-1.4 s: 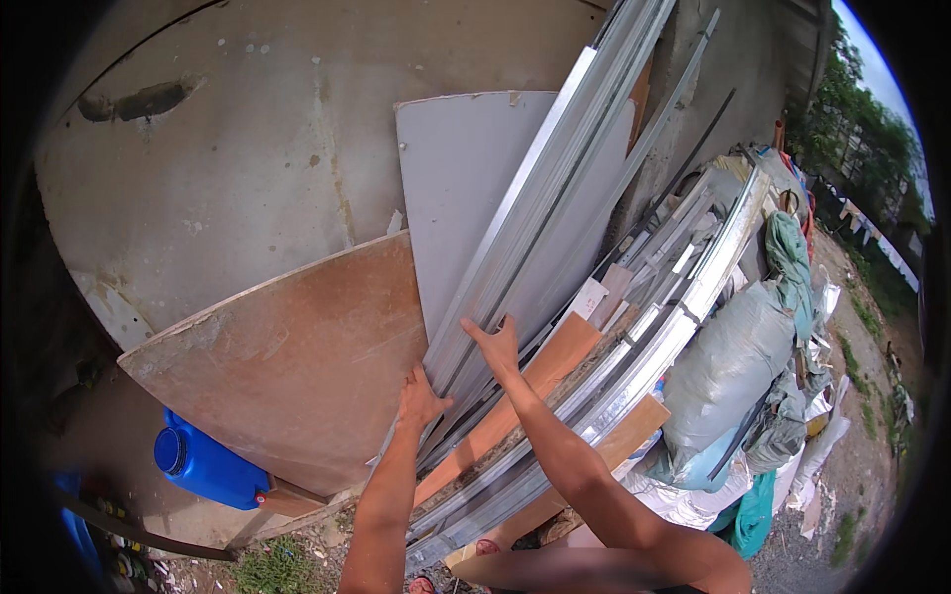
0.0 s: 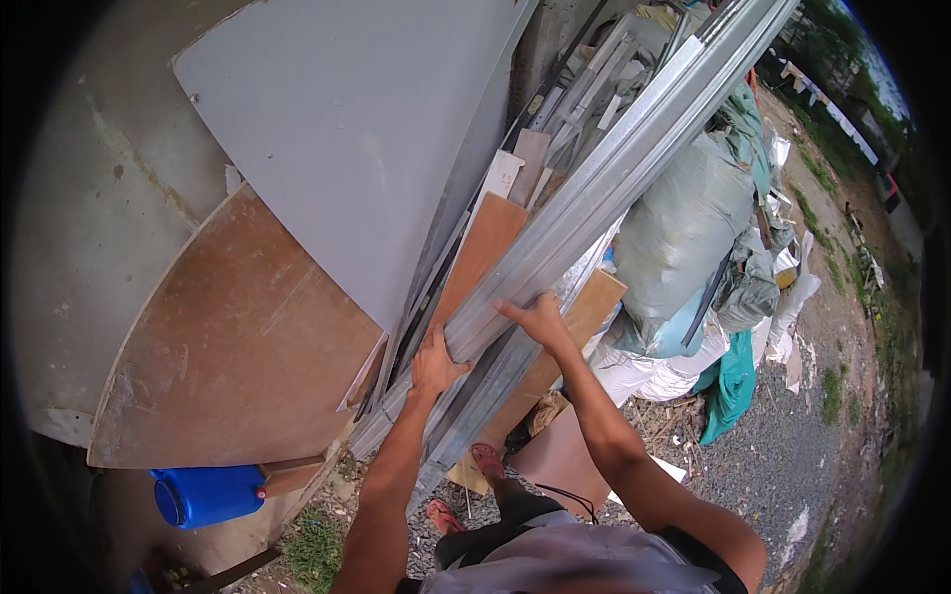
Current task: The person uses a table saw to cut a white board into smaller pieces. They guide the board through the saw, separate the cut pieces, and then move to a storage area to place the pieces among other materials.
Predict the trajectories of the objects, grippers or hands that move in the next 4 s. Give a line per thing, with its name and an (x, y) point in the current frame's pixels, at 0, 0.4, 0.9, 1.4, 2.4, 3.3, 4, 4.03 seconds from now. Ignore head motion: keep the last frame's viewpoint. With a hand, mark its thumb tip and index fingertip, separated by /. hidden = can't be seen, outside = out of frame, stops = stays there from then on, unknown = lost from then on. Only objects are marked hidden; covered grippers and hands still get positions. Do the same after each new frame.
bundle of long metal channels: (562, 235) (548, 330) (525, 347) (519, 369) (503, 365) (425, 420) stops
board with brown paper backing: (363, 374) (363, 374) (363, 374) (365, 371) (314, 474) (368, 592) outside outside
small white board: hidden hidden hidden hidden (370, 382) (370, 382) (384, 367) (382, 367)
left hand: (472, 371)/(437, 323) (490, 393)/(452, 372) (477, 386)/(453, 373) (362, 389)/(351, 379) (306, 521)/(303, 515) outside outside outside
right hand: (495, 307)/(541, 284) (543, 295)/(585, 316) (521, 341)/(541, 321) (479, 351)/(479, 349) (474, 350)/(480, 348) (404, 461)/(403, 458) (366, 395)/(363, 391) (363, 395)/(360, 391)

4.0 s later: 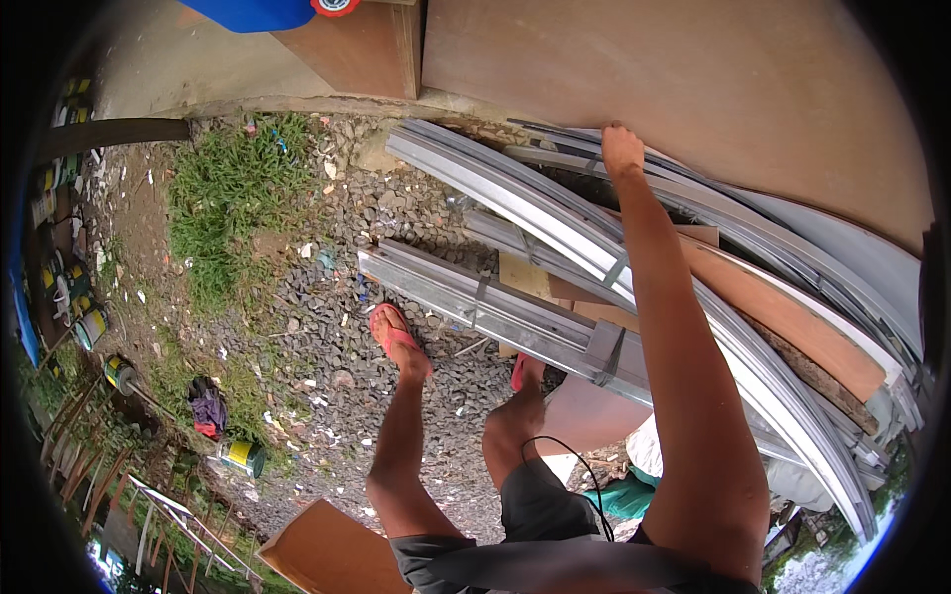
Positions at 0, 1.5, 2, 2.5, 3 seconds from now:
board with brown paper backing: (333, 552) (409, 530) (307, 517) (235, 484) (128, 398)
small white board: (661, 159) (143, 307) hidden hidden hidden
left hand: (307, 579)/(311, 586) (414, 559)/(411, 558) (335, 550)/(336, 550) (254, 517)/(257, 518) (140, 438)/(144, 438)
right hand: (607, 136)/(606, 128) (337, 481)/(310, 381) unknown

